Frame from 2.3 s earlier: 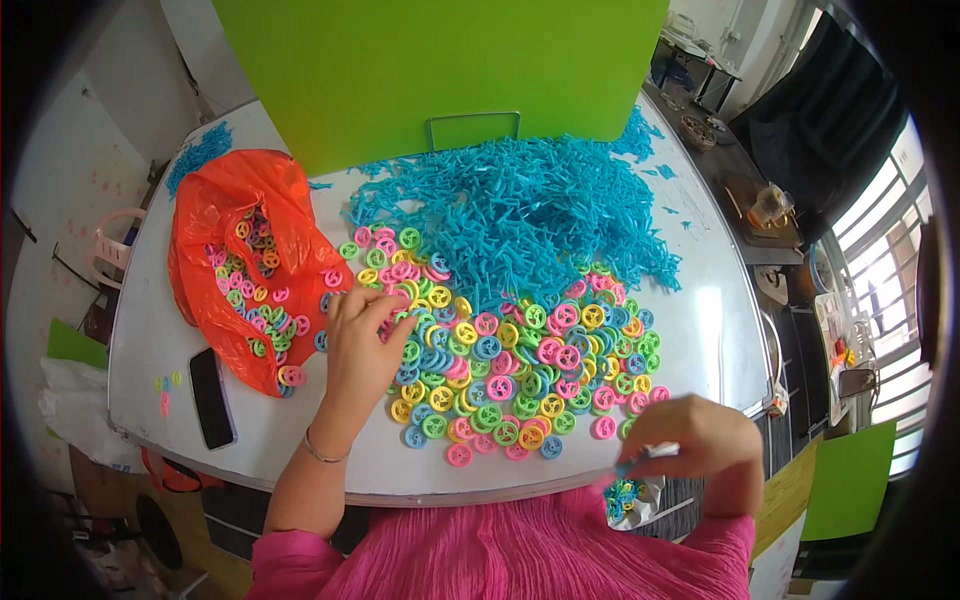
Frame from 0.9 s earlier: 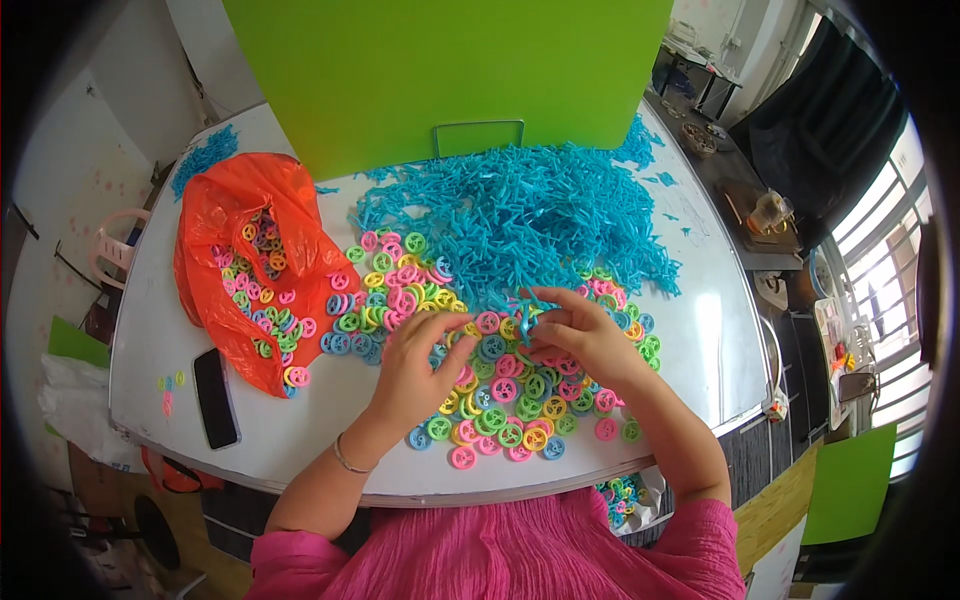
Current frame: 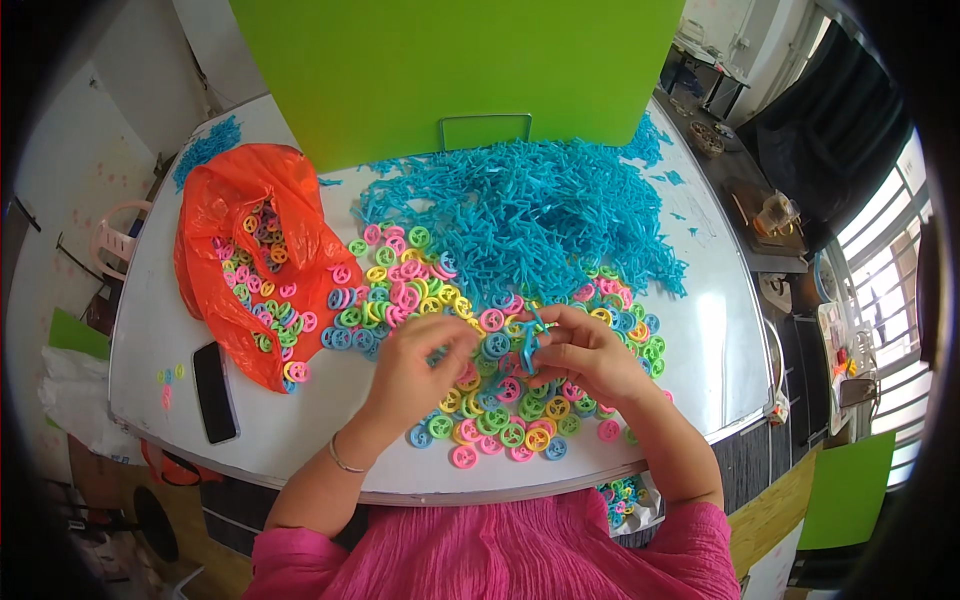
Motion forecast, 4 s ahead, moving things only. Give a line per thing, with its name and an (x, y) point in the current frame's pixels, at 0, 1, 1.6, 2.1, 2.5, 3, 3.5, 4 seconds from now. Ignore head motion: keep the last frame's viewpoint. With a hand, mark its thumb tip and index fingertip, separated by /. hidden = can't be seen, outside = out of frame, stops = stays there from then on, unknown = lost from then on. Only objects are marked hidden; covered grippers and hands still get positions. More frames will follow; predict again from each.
blue plastic toy frame: (530, 345) (536, 345) (527, 355) (525, 358) (525, 369) (527, 360) (509, 363) (510, 360)
green plastic wheel: hidden (488, 354) (499, 370) (508, 383) (499, 384) (498, 376) (508, 380) (495, 370)
left hand: (470, 345)/(470, 334) (485, 355)/(485, 345) (496, 366)/(501, 363) (493, 365)/(504, 365) (486, 363)/(489, 372) (485, 368)/(483, 378) (483, 370)/(484, 381) (507, 395)/(496, 354)
right hand: (544, 350)/(527, 315) (523, 362)/(534, 348) (519, 372)/(514, 354) (527, 365)/(511, 360) (517, 382)/(506, 374) (514, 370)/(509, 368) (523, 365)/(521, 369) (524, 368)/(513, 355)

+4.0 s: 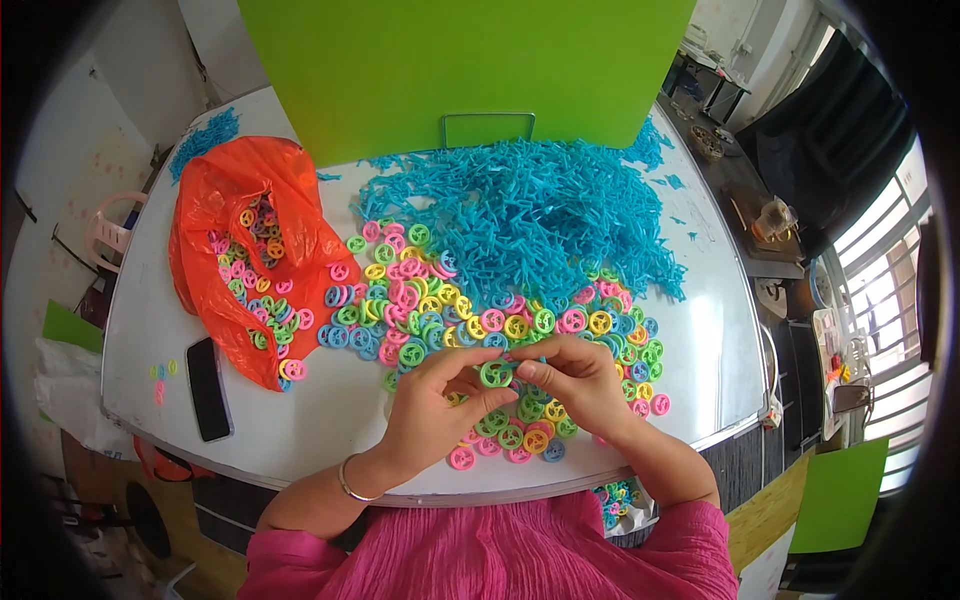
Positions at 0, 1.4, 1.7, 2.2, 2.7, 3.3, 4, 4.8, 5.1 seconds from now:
blue plastic toy frame: (511, 361) hidden hidden hidden hidden hidden (521, 366) (558, 346) (531, 352)
green plastic wheel: (497, 372) (496, 366) (498, 371) (501, 372) (506, 379) (507, 393) (491, 370) (490, 353) (489, 346)
left hand: (508, 397)/(498, 356) (485, 381)/(494, 348) (487, 384)/(494, 350) (483, 377)/(496, 353) (489, 387)/(503, 359) (490, 393)/(505, 370) (495, 381)/(497, 368) (484, 382)/(485, 359) (480, 357)/(483, 340)
right hand: (525, 370)/(514, 357) (537, 378)/(526, 368) (533, 375)/(526, 367) (529, 380)/(521, 364) (541, 379)/(527, 376) (546, 386)/(527, 385) (532, 388)/(518, 355) (545, 364)/(547, 343) (528, 370)/(528, 347)

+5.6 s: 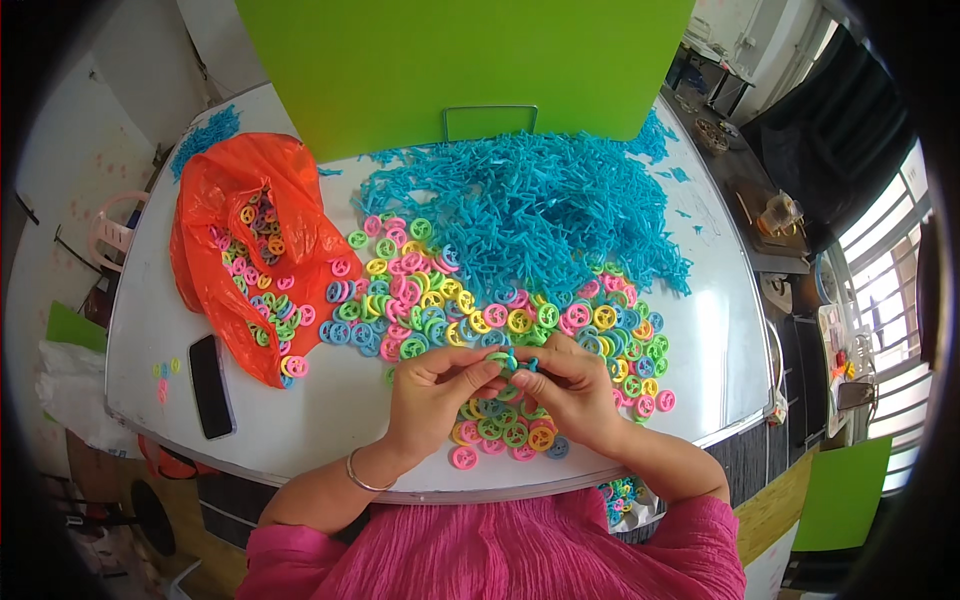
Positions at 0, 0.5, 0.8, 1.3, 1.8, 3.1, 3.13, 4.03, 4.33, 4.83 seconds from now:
blue plastic toy frame: (526, 364) (522, 374) (527, 378) (605, 431) hidden hidden hidden hidden hidden hidden
green plastic wheel: (502, 360) (506, 366) (512, 372) (586, 437) hidden hidden hidden hidden hidden hidden
pink plastic wheel: hidden hidden hidden hidden (459, 345) (497, 351) (497, 352) (508, 362) (491, 346) (545, 387)
blue plastic toy frame: hidden hidden hidden hidden hidden (522, 351) (523, 352) (526, 364) (511, 375) (562, 360)
left hand: (488, 368)/(495, 351) (488, 369)/(496, 357) (491, 375)/(501, 360) (449, 335)/(444, 317) (470, 356)/(461, 344) (478, 350)/(483, 344) (479, 349)/(484, 344) (492, 369)/(493, 356) (483, 345)/(492, 345) (488, 396)/(483, 374)
right hand: (515, 381)/(509, 351) (519, 389)/(508, 352) (525, 391)/(515, 352) (602, 454)/(595, 434) (555, 436)/(537, 409) (522, 364)/(513, 352) (519, 365)/(510, 353) (519, 383)/(514, 341) (535, 384)/(532, 319) (574, 351)/(557, 346)

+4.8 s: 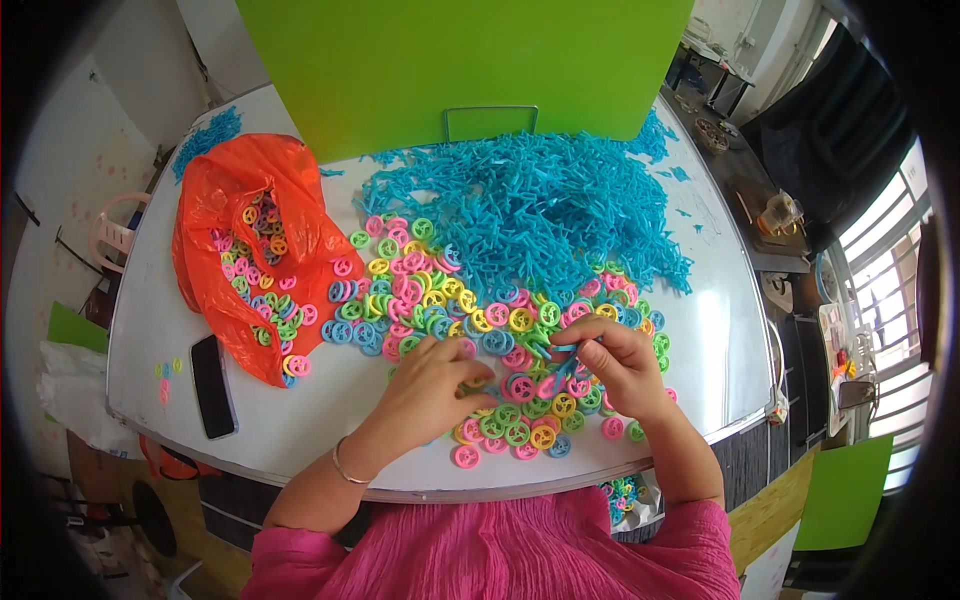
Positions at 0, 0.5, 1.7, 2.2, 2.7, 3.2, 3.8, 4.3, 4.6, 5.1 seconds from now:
pink plastic wheel: (549, 385) (569, 388) (561, 396) (559, 382) (558, 368) hidden hidden hidden hidden hidden
blue plastic toy frame: (566, 358) (564, 357) (548, 363) (528, 375) (548, 333) (534, 354) hidden hidden hidden hidden
pink plastic wheel: hidden hidden (512, 363) (507, 365) (500, 336) (508, 351) (511, 363) (511, 360) (509, 358) (516, 365)
left hand: (491, 395)/(487, 373) (489, 369)/(492, 348) (501, 356)/(516, 355) (494, 358)/(509, 361) (491, 351)/(493, 343) (503, 356)/(505, 350) (500, 364)/(512, 363) (502, 367)/(515, 355) stops
right hand: (577, 349)/(561, 344) (567, 333)/(544, 332) (546, 348)/(539, 347) (531, 369)/(537, 361) (561, 329)/(561, 326) (539, 359)/(532, 339) (536, 373)/(529, 355) (541, 371)/(530, 361) (541, 373)/(525, 372) (549, 381)/(523, 376)

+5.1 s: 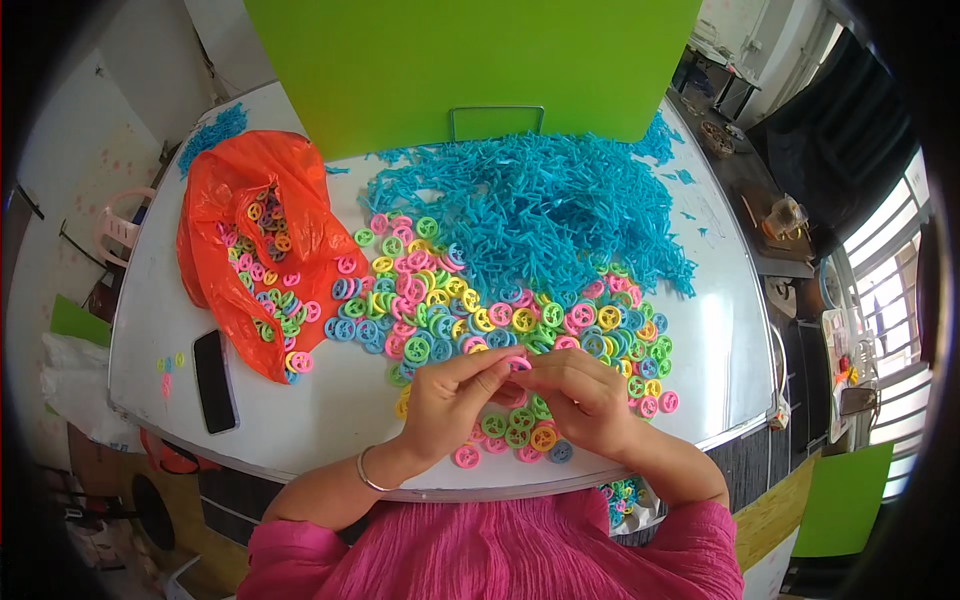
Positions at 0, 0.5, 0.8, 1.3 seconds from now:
pink plastic wheel: (518, 364) (524, 384) stops
right hand: (551, 381)/(524, 376) (548, 401)/(528, 389) (547, 403)/(535, 399) (555, 410)/(535, 393)

